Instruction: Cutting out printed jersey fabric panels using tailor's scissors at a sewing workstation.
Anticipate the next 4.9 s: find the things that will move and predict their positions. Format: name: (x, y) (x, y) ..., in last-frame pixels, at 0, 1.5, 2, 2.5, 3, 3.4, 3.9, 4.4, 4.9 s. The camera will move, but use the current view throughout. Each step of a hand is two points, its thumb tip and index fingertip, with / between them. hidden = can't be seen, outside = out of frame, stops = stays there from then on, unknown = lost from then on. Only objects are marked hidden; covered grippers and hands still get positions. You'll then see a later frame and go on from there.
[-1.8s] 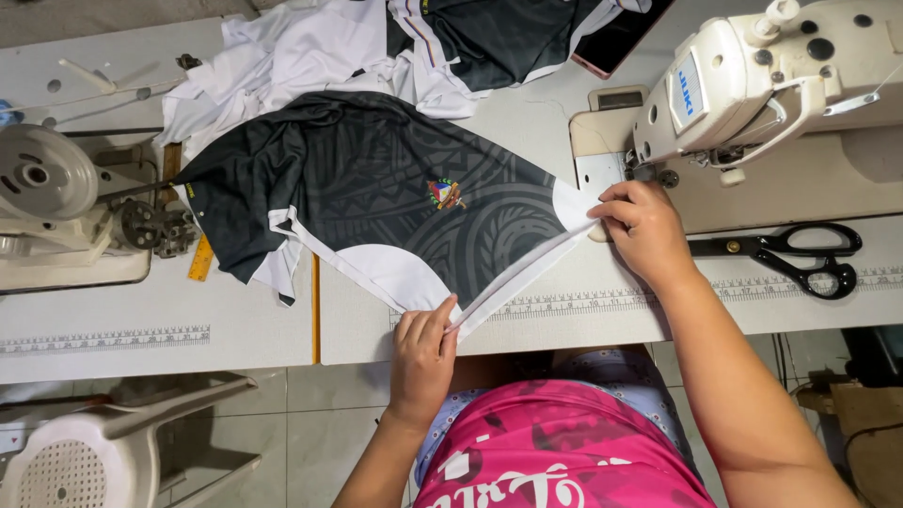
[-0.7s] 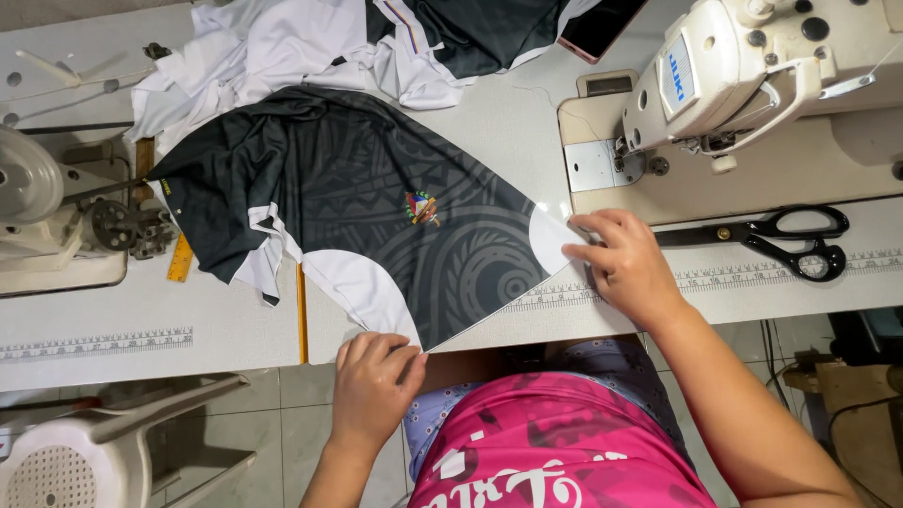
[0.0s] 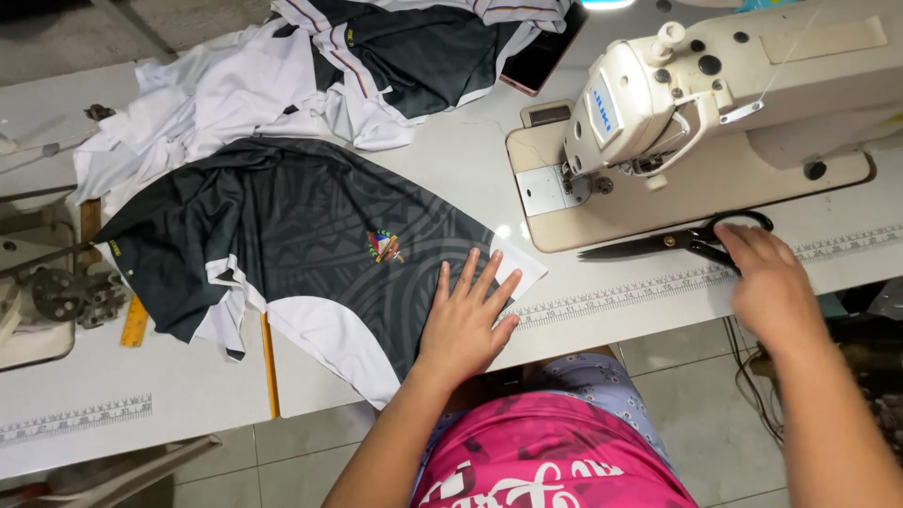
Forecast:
black tailor's scissors: (684, 241) (591, 376) (580, 369) (579, 369) (578, 373) (577, 378) (558, 375) (554, 371) (553, 369)
left hand: (518, 318)/(519, 273) (511, 312)/(512, 303) (514, 314)/(501, 311) stops
right hand: (763, 288)/(722, 227) (624, 431)/(627, 427) (610, 423)/(613, 420) (615, 420)/(615, 426) (610, 417)/(609, 429) (608, 425)/(607, 429) (574, 411)/(586, 429) (572, 410)/(574, 417) (571, 412)/(572, 415)

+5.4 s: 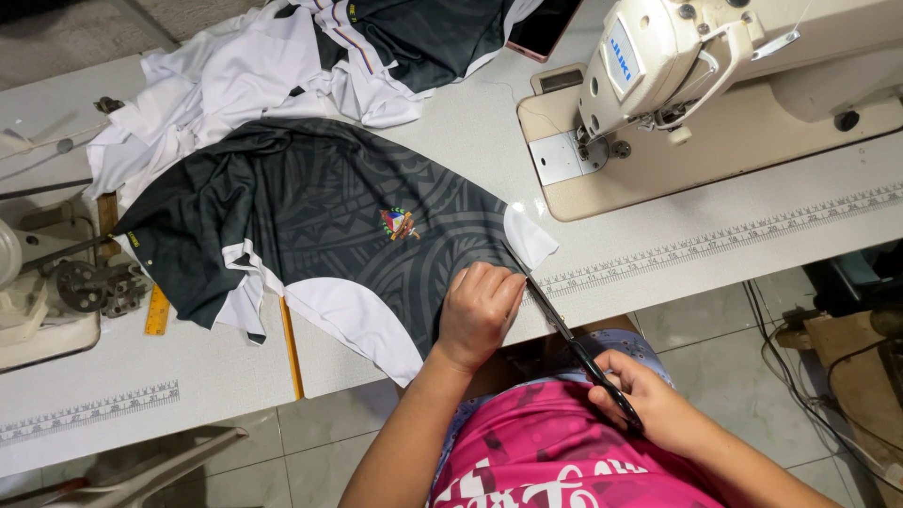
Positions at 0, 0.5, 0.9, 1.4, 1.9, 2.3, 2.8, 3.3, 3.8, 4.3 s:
black tailor's scissors: (571, 340) (561, 330) (549, 323) (547, 319) (531, 299) (528, 300) (526, 276) (523, 278) (515, 258) (571, 242)
left hand: (522, 281)/(518, 285) (523, 278)/(521, 279) (521, 276)/(519, 278) (521, 276)/(520, 275) (515, 278)/(512, 277) (513, 278)/(511, 278) (517, 284)/(513, 282) (516, 285)/(513, 283) (515, 286)/(511, 284) (535, 281)/(525, 259)
right hand: (588, 388)/(597, 390) (577, 364)/(586, 381) (566, 356)/(567, 370) (560, 354)/(563, 368) (549, 327)/(549, 347) (540, 333)/(549, 351) (537, 295)/(531, 314) (532, 301)/(534, 320) (526, 277)/(530, 297) (583, 301)/(588, 285)

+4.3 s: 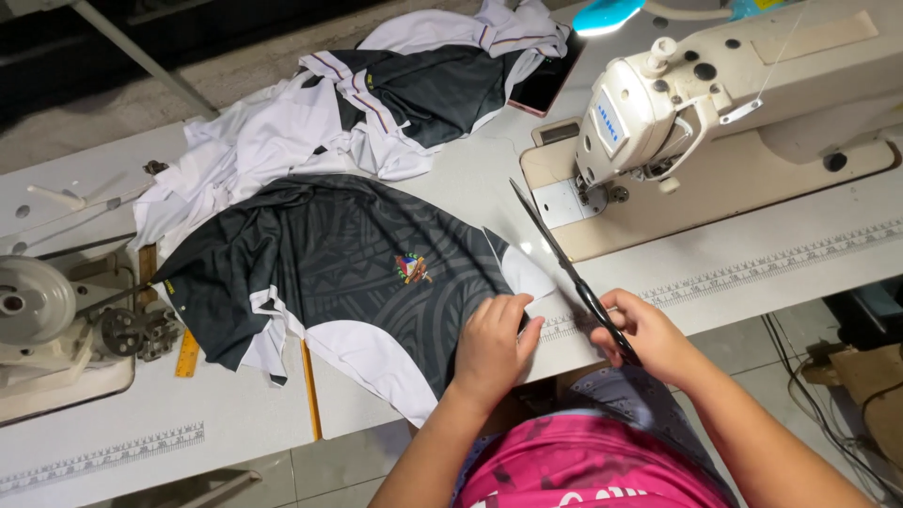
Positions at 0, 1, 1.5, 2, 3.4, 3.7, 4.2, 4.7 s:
black tailor's scissors: (576, 279) (596, 282) (598, 280) (599, 281) (634, 431) (604, 367) (595, 231) (590, 237)
left hand: (540, 318)/(530, 297) (440, 263)/(443, 248) (483, 242)/(501, 217) (523, 287)/(519, 250) (499, 381)/(494, 371) (499, 387)/(497, 375) (511, 382)/(495, 378) (510, 378)/(495, 377)
right hand: (590, 336)/(594, 320) (612, 337)/(612, 323) (610, 334)/(612, 320) (626, 342)/(615, 320) (683, 466)/(672, 473) (644, 430)/(647, 404) (605, 290)/(644, 268) (556, 293)/(555, 274)

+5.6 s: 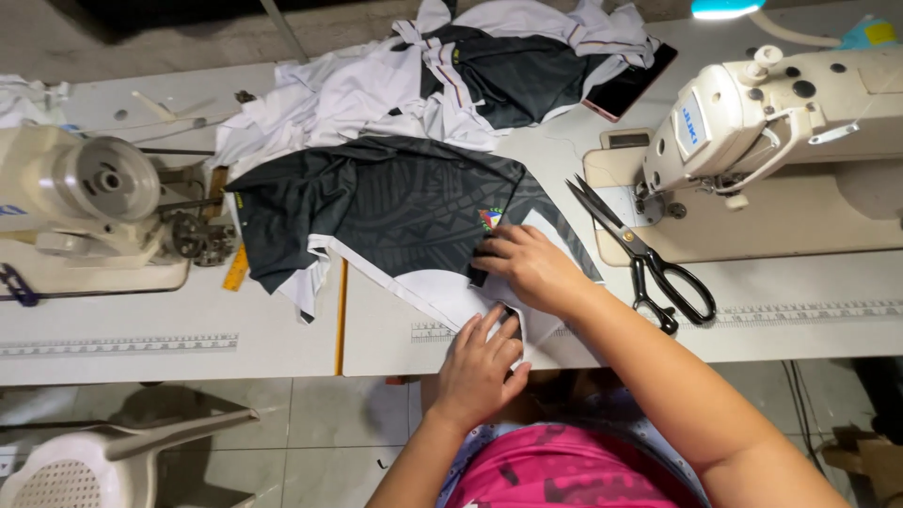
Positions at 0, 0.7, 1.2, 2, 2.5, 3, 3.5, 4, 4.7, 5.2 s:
black tailor's scissors: (635, 246) (635, 246) (632, 243) (649, 448) (636, 450) (587, 412) (577, 401) (580, 404) (567, 385) (554, 374)
right hand: (497, 271)/(472, 262) (590, 272)/(565, 266) (650, 317)/(673, 280) (708, 505)/(654, 484) outside/(666, 503) (655, 473)/(627, 474) (631, 459)/(611, 458) (619, 458)/(619, 460) (616, 439)/(603, 438) (588, 417)/(597, 424)

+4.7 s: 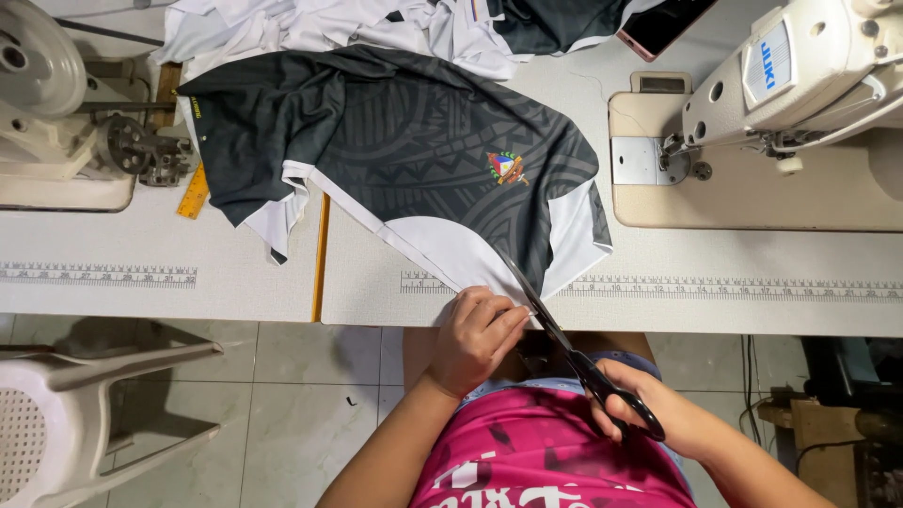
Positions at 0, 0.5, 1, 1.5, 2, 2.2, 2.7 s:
black and white printed jersey panel: (408, 164) (408, 164) (405, 165) (396, 167) (391, 170) (386, 171) (377, 174)
black tailor's scissors: (569, 350) (559, 338) (553, 320) (542, 298) (547, 291) (536, 276) (512, 266)
left hand: (526, 316)/(524, 310) (524, 317)/(524, 311) (523, 320)/(521, 314) (518, 323)/(516, 320) (510, 329)/(509, 326) (507, 334)/(504, 328) (497, 340)/(494, 334)
right hand: (613, 407)/(600, 406) (592, 386)/(595, 391) (585, 358)/(584, 370) (578, 330)/(580, 344) (582, 318)/(585, 328) (566, 302)/(575, 309) (553, 288)/(558, 299)

